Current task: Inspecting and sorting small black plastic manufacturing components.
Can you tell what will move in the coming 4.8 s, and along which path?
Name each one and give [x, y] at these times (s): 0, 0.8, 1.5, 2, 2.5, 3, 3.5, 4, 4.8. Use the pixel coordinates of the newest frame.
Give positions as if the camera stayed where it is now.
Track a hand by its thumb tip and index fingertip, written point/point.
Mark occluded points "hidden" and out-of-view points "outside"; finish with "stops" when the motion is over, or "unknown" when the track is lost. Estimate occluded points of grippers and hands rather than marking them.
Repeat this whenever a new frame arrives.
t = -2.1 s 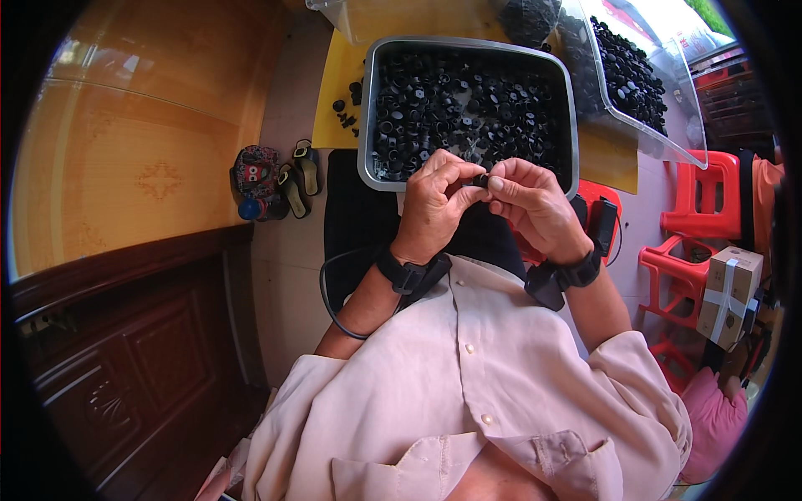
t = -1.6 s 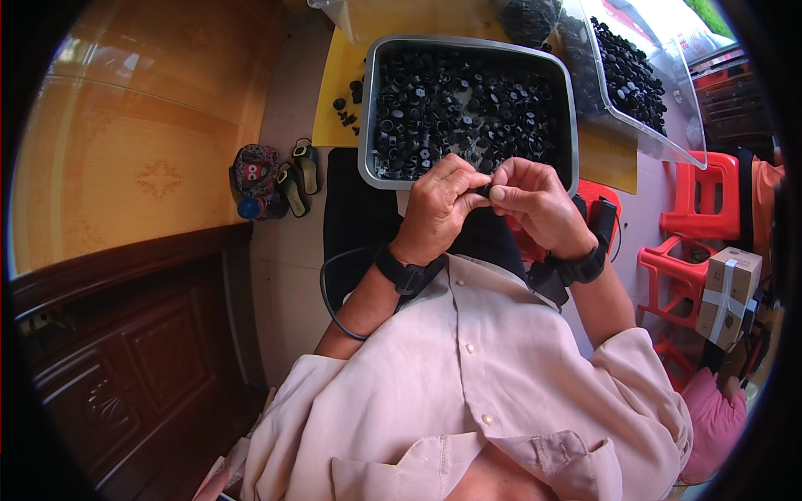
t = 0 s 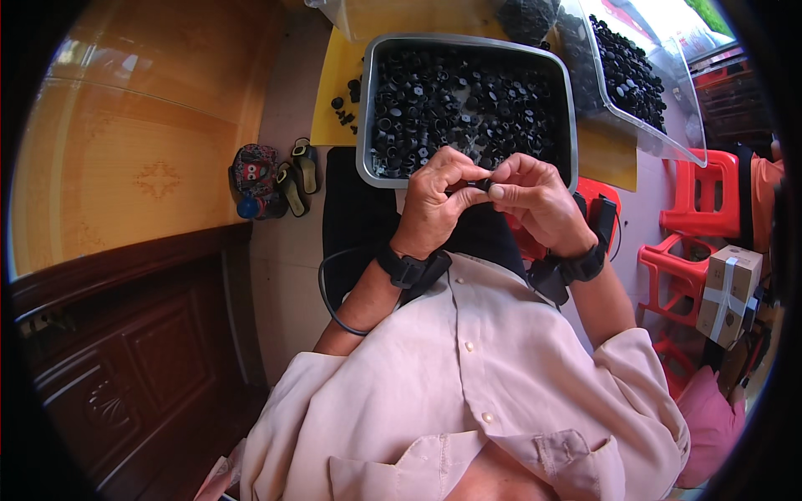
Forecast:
small black plastic component: [482, 184] [483, 190] [485, 183] [479, 212] [473, 221] [443, 210] [429, 190] [455, 179] [479, 168]
left hand: [486, 194]/[485, 176] [486, 201]/[487, 185] [483, 193]/[487, 175] [481, 223]/[481, 201] [466, 227]/[470, 208] [438, 218]/[447, 202] [422, 195]/[431, 181] [445, 183]/[457, 170] [475, 176]/[479, 162]
right hand: [497, 184]/[500, 178] [493, 191]/[500, 183] [503, 188]/[500, 182] [493, 221]/[490, 212] [489, 224]/[479, 214] [454, 215]/[449, 206] [438, 192]/[434, 183] [476, 184]/[469, 181] [495, 167]/[490, 167]

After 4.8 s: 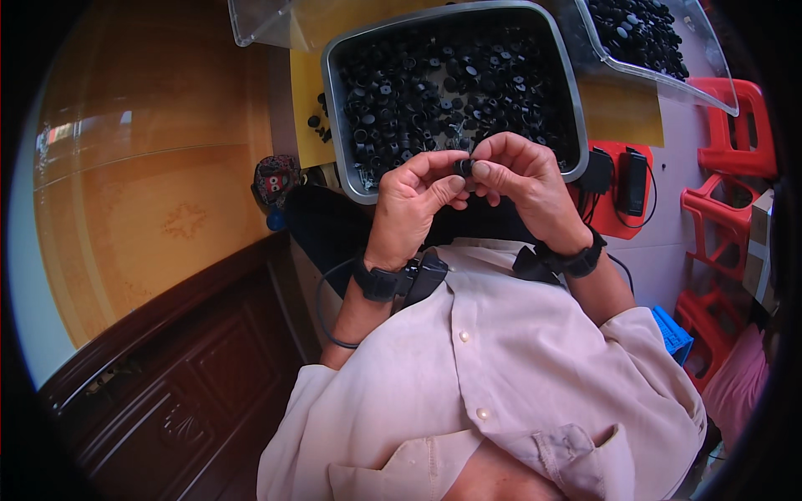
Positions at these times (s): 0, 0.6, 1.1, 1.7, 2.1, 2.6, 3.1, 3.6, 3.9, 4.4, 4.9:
small black plastic component: [464, 167] [465, 169] [466, 169] [469, 172] [468, 170] [467, 170] [465, 174] [467, 179] [469, 179] [467, 186] [506, 124]
left hand: [461, 176]/[466, 156] [465, 182]/[465, 158] [468, 180]/[467, 159] [472, 184]/[470, 160] [467, 179]/[469, 156] [463, 181]/[467, 156] [468, 184]/[470, 157] [470, 188]/[471, 164] [474, 193]/[472, 167] [474, 195]/[474, 173] [457, 180]/[443, 142]
right hand: [479, 164]/[476, 162] [477, 175]/[475, 163] [487, 178]/[481, 165] [486, 172]/[482, 160] [488, 167]/[484, 162] [488, 168]/[482, 164] [479, 171]/[478, 171] [480, 180]/[481, 176] [484, 174]/[483, 170] [478, 182]/[484, 174] [527, 124]/[520, 100]

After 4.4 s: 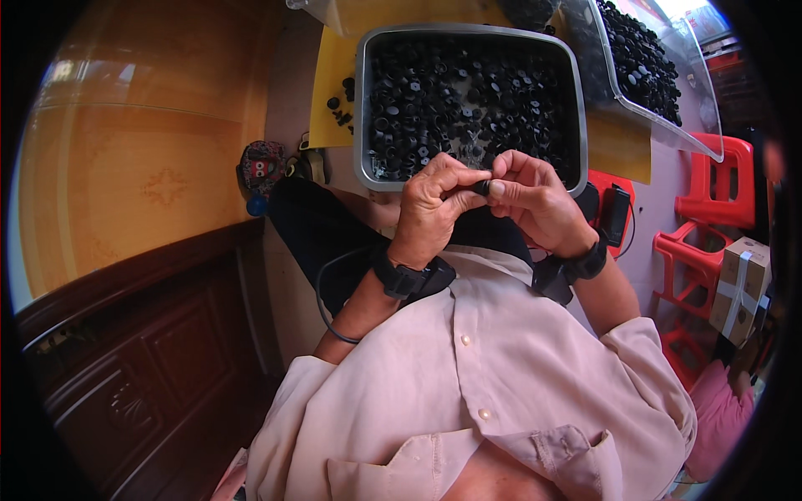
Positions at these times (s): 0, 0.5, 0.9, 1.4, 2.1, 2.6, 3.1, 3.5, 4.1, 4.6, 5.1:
small black plastic component: [481, 187] [530, 135] hidden hidden hidden hidden hidden hidden hidden hidden hidden
left hand: [484, 198]/[490, 176] [472, 180]/[466, 143] [443, 163]/[439, 142] [434, 169]/[431, 151] [456, 149]/[459, 145] [453, 133]/[455, 134] [446, 121]/[451, 127] [456, 123]/[456, 128] [444, 134]/[450, 127] unknown
right hand: [495, 184]/[500, 177] [550, 137]/[545, 117] [596, 114]/[602, 86] [481, 154]/[479, 144] [473, 160]/[468, 148] [474, 152]/[469, 135] [468, 141]/[468, 132] [474, 143]/[474, 135] [478, 142]/[479, 141] [470, 148]/[473, 143] [463, 160]/[464, 150]

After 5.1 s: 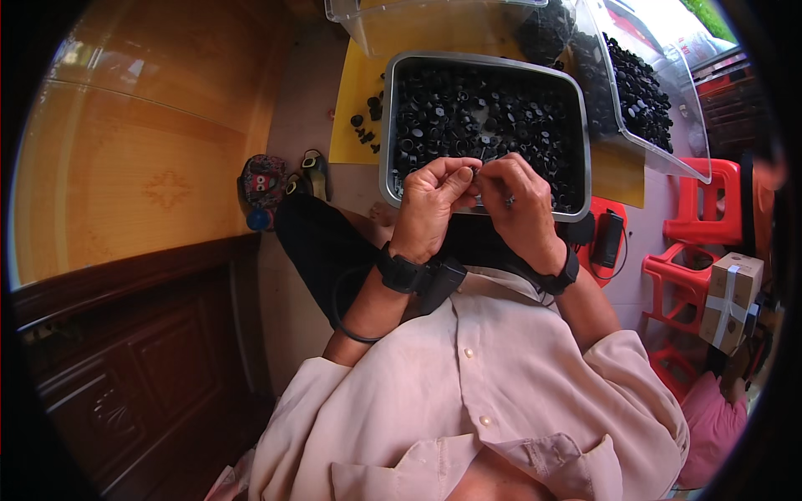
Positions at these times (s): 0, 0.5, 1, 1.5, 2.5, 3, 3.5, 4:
small black plastic stemmed disc: [475, 172] [457, 163] [451, 154] [478, 159] [489, 174] [490, 182] [490, 182] [482, 183]
small black plastic cap: hidden hidden [497, 125] [483, 158] [477, 172] [480, 179] stops
left hand: [470, 169]/[478, 163] [447, 162]/[454, 153] [443, 155]/[451, 150] [466, 158]/[469, 152] [472, 176]/[474, 158] [475, 184]/[475, 168] [465, 182]/[468, 169] [468, 184]/[471, 172]
right hand: [484, 183]/[487, 173] [501, 138]/[495, 130] [504, 137]/[497, 120] [485, 164]/[483, 154] [502, 177]/[496, 165] [502, 186]/[500, 175] [498, 190]/[498, 181] [492, 191]/[492, 181]

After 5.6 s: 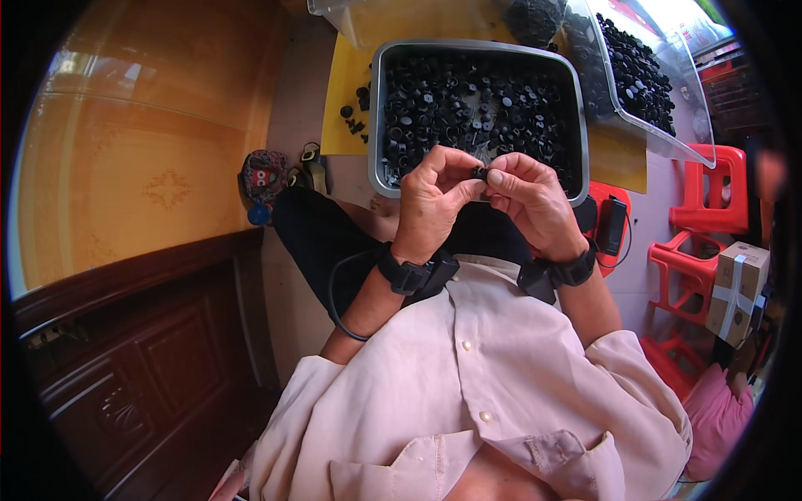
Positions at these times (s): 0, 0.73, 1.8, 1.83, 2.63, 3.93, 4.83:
small black plastic stemmed disc: hidden hidden hidden hidden hidden [458, 144] [457, 169]
left hand: [483, 183]/[475, 165] [485, 190]/[468, 155] [479, 192]/[466, 167] [477, 191]/[465, 167] [442, 161]/[429, 140] [453, 143]/[456, 134] [460, 169]/[451, 145]
right hand: [497, 172]/[491, 169] [501, 172]/[497, 174] [495, 185]/[496, 179] [495, 184]/[496, 178] [534, 170]/[529, 153] [505, 151]/[495, 136] [495, 144]/[488, 139]

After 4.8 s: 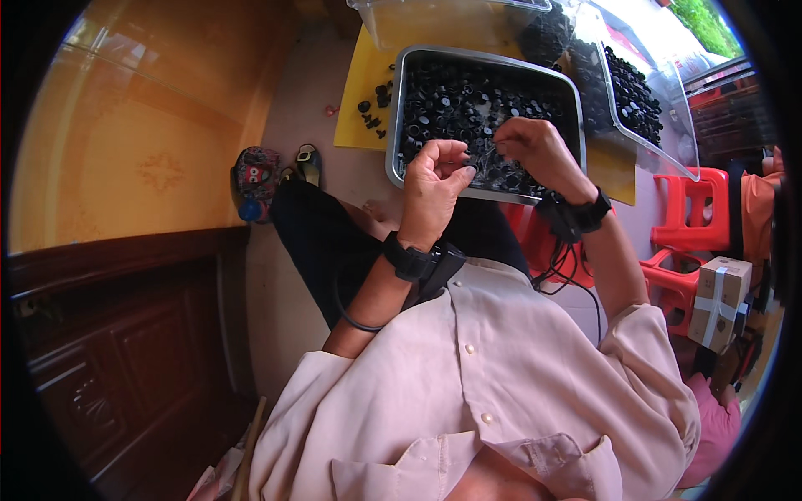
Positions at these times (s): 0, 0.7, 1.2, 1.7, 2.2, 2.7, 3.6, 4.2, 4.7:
small black plastic stemmed disc: [471, 168] [483, 162] hidden hidden hidden hidden [494, 166] [489, 177] [480, 168]
left hand: [475, 168]/[467, 145] [482, 161]/[483, 153] [488, 158]/[489, 156] [489, 156]/[494, 158] [487, 155]/[490, 157] [480, 157]/[481, 159] [494, 173]/[481, 143] [494, 185]/[483, 151] [482, 178]/[483, 158]
right hand: [504, 149]/[498, 144] [497, 161]/[493, 151] [499, 163]/[497, 154] [509, 151]/[504, 154] [511, 154]/[505, 141] [506, 162]/[504, 156] [512, 165]/[511, 156] [501, 176]/[502, 171] [677, 375]/[656, 336]

